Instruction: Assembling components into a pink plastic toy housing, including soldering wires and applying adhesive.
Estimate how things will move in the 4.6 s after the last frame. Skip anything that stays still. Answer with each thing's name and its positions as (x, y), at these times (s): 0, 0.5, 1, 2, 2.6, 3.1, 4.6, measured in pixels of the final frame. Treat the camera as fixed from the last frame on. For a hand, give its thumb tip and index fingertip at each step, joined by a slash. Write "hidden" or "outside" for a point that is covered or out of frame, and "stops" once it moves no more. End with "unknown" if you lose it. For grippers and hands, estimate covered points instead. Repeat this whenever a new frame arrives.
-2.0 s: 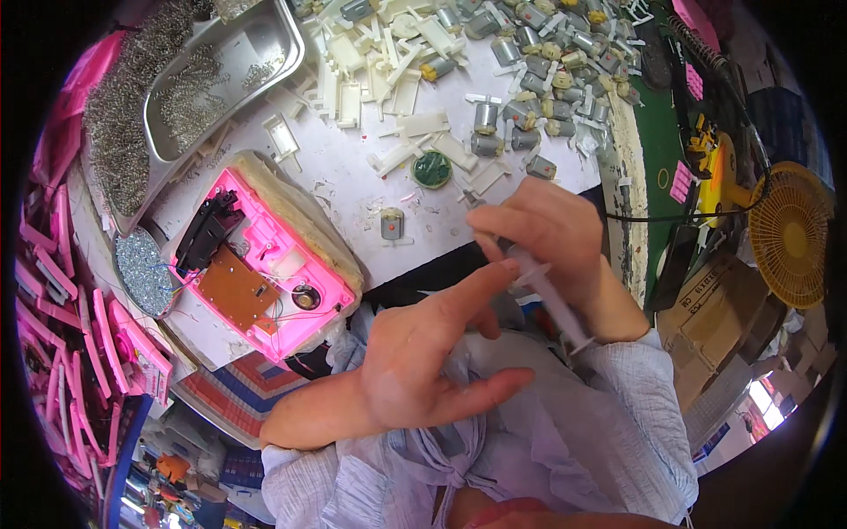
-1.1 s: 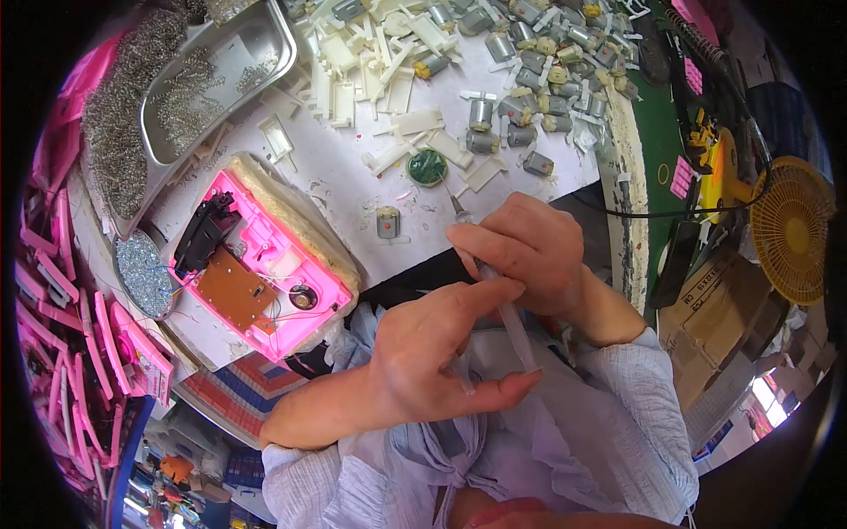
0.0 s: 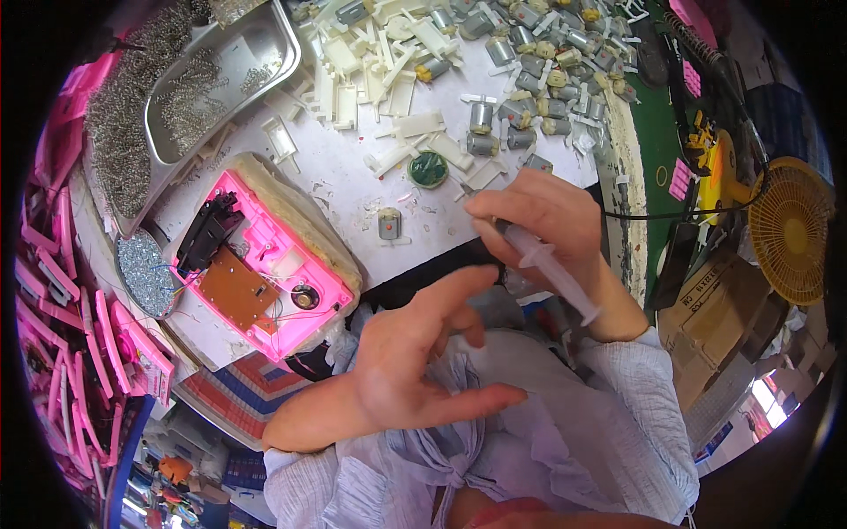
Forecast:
clear plastic syringe: (532, 251) (656, 265) (659, 300) (610, 324) (710, 213) hidden hidden
small motor with white bracket: (390, 226) (390, 226) (390, 226) (390, 226) (390, 226) (390, 226) (416, 315)
clear needle cap: (454, 318) (442, 264) (422, 319) (490, 333) (686, 168) hidden hidden
left hand: (502, 397)/(478, 267) (431, 275)/(446, 265) (399, 299)/(422, 282) (477, 328)/(477, 318) (465, 365)/(470, 291) (329, 327)/(321, 324) (425, 333)/(407, 295)
right hand: (480, 235)/(475, 204) (596, 286)/(581, 246) (599, 318)/(585, 274) (539, 343)/(540, 315) (712, 205)/(706, 193) (580, 253)/(583, 242) (442, 317)/(424, 284)

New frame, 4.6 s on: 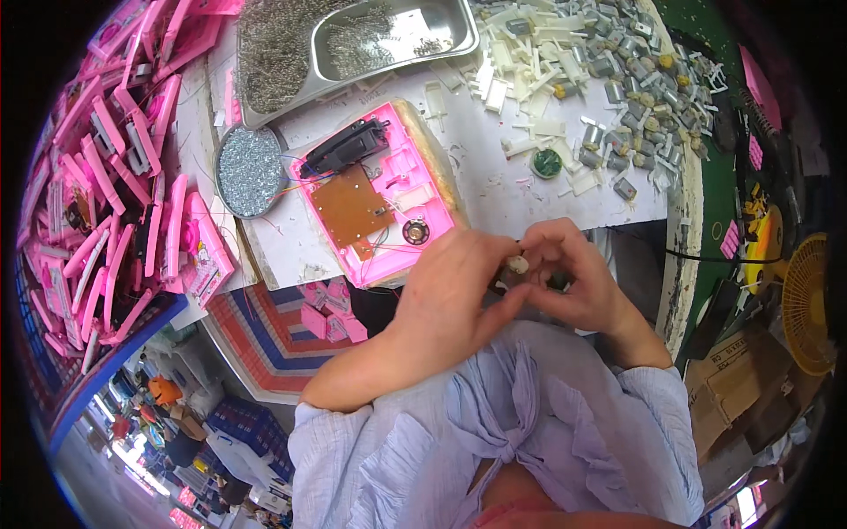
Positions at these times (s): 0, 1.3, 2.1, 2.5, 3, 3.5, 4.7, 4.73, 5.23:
small motor with white bracket: (513, 270) (555, 242) (553, 237) (563, 231) (572, 224) (565, 224) (589, 202) (587, 194) (565, 159)
left hand: (512, 292)/(513, 249) (301, 230)/(298, 226) (323, 238)/(321, 232) (342, 237)/(340, 231) (308, 243)/(305, 243) (320, 254)/(315, 253) (300, 41)/(306, 32) (289, 53)/(299, 42) (399, 278)/(395, 267)
right hand: (525, 286)/(522, 251) (552, 265)/(550, 215) (554, 262)/(551, 216) (562, 253)/(561, 212) (568, 248)/(568, 202) (563, 245)/(564, 200) (583, 224)/(586, 186) (586, 217)/(588, 179) (569, 177)/(563, 144)

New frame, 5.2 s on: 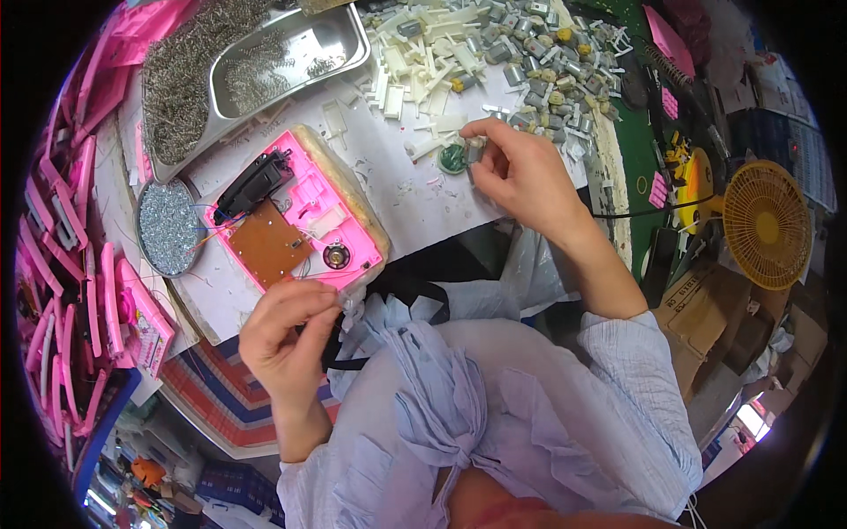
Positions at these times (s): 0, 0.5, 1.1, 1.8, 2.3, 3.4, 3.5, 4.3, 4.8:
small motor with white bracket: (474, 151) (479, 148) (398, 261) (384, 277) (372, 278) (366, 270) (366, 270) (316, 185) (323, 182)
tiny metal spring: (341, 303) (385, 277) (398, 284) (378, 282) (366, 283) (355, 279) (353, 279) hidden hidden
left hand: (330, 306)/(323, 296) (383, 283)/(362, 265) (394, 286)/(373, 266) (373, 290)/(361, 284) (363, 293)/(343, 288) (353, 284)/(337, 277) (353, 283)/(335, 279) (266, 251)/(256, 242) (259, 257)/(245, 254)
right hand: (480, 168)/(469, 137) (481, 167)/(470, 132) (410, 282)/(378, 238) (414, 283)/(383, 273) (400, 284)/(373, 281) (396, 274)/(368, 273) (397, 274)/(371, 274) (335, 189)/(315, 170) (340, 183)/(324, 168)

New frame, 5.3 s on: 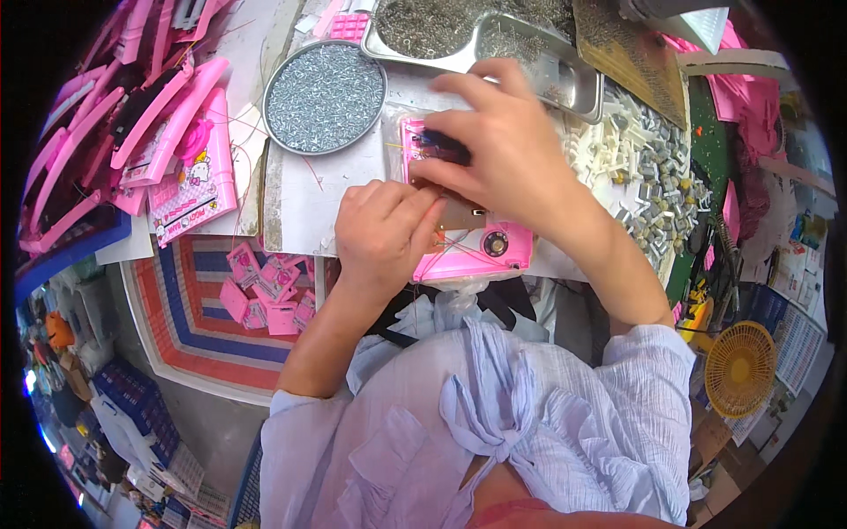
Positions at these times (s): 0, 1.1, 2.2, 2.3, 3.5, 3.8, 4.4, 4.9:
left hand: (437, 206)/(430, 197) (491, 175)/(501, 161) (454, 170)/(461, 159) (445, 166)/(451, 155) (458, 172)/(459, 163) (384, 174)/(384, 156) (491, 179)/(494, 174) (482, 175)/(486, 163)
right hand: (436, 159)/(435, 127) (505, 172)/(514, 164) (496, 168)/(498, 159) (497, 166)/(499, 158) (482, 200)/(489, 186) (503, 178)/(508, 168) (519, 190)/(529, 170) (712, 300)/(710, 290)

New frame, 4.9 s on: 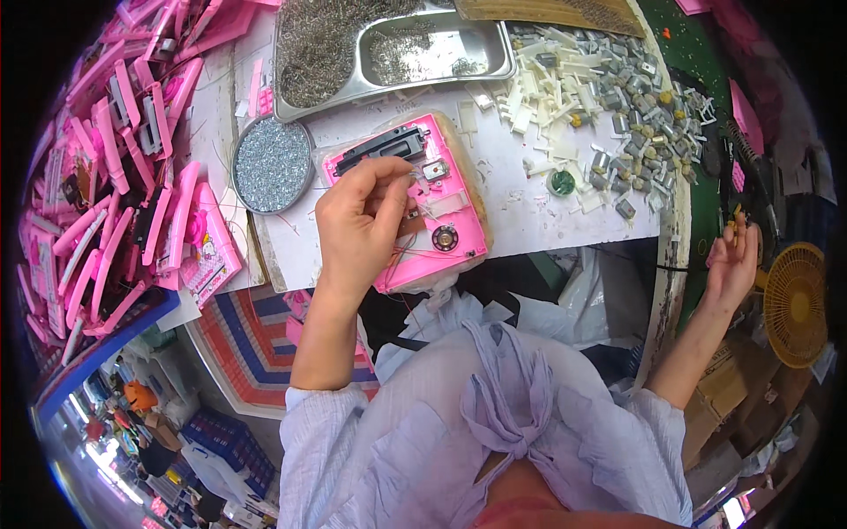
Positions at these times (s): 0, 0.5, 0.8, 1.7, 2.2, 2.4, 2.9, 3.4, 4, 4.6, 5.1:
black soldering iron: hidden hidden (607, 177) (440, 143) (553, 211) (540, 217) (528, 213) (531, 213) (529, 215) (541, 208) (528, 206)
left hand: (407, 180)/(407, 167) (414, 189)/(414, 181) (426, 214)/(422, 203) (416, 200)/(412, 193) (433, 185)/(427, 179) (435, 185)/(428, 179) (433, 186)/(430, 178) stops
right hand: (750, 229)/(746, 217) (777, 260)/(776, 246) (597, 242)/(619, 197) (431, 188)/(423, 140) (554, 231)/(562, 203) (543, 237)/(548, 213) (531, 230)/(534, 210) (535, 231)/(540, 209) (532, 230)/(537, 211) (543, 226)/(547, 204) (529, 225)/(537, 202)

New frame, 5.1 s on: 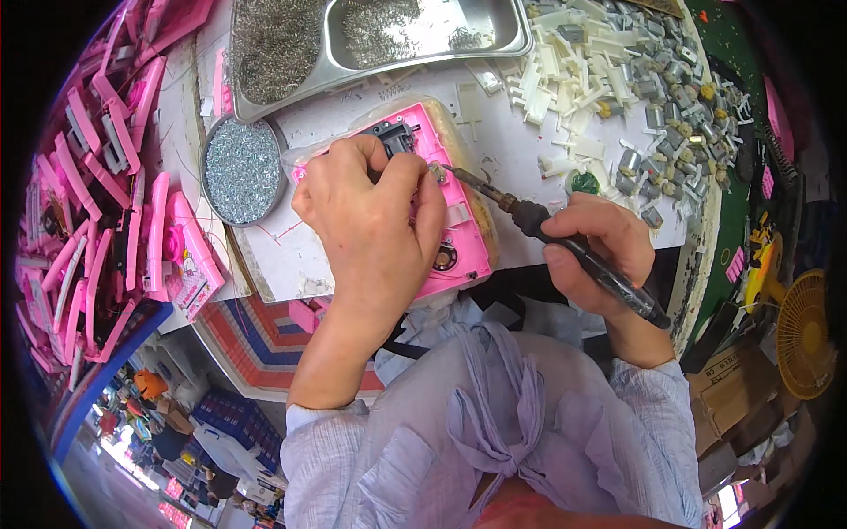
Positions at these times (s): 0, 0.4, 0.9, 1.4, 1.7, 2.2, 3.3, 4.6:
black soldering iron: (543, 225) (535, 224) (528, 234) (553, 226) (527, 231) (527, 238) (547, 212) (573, 202)
left hand: (426, 184)/(419, 176) (427, 185)/(418, 177) (426, 182)/(416, 180) (427, 181)/(416, 183) (427, 179)/(415, 181) (428, 181)/(417, 180) (428, 181)/(416, 181) (324, 229)/(310, 207)
right hand: (542, 247)/(554, 223) (537, 245)/(546, 221) (526, 252)/(532, 240) (552, 245)/(560, 229) (531, 248)/(535, 235) (533, 258)/(526, 250) (550, 239)/(557, 206) (575, 228)/(583, 196)

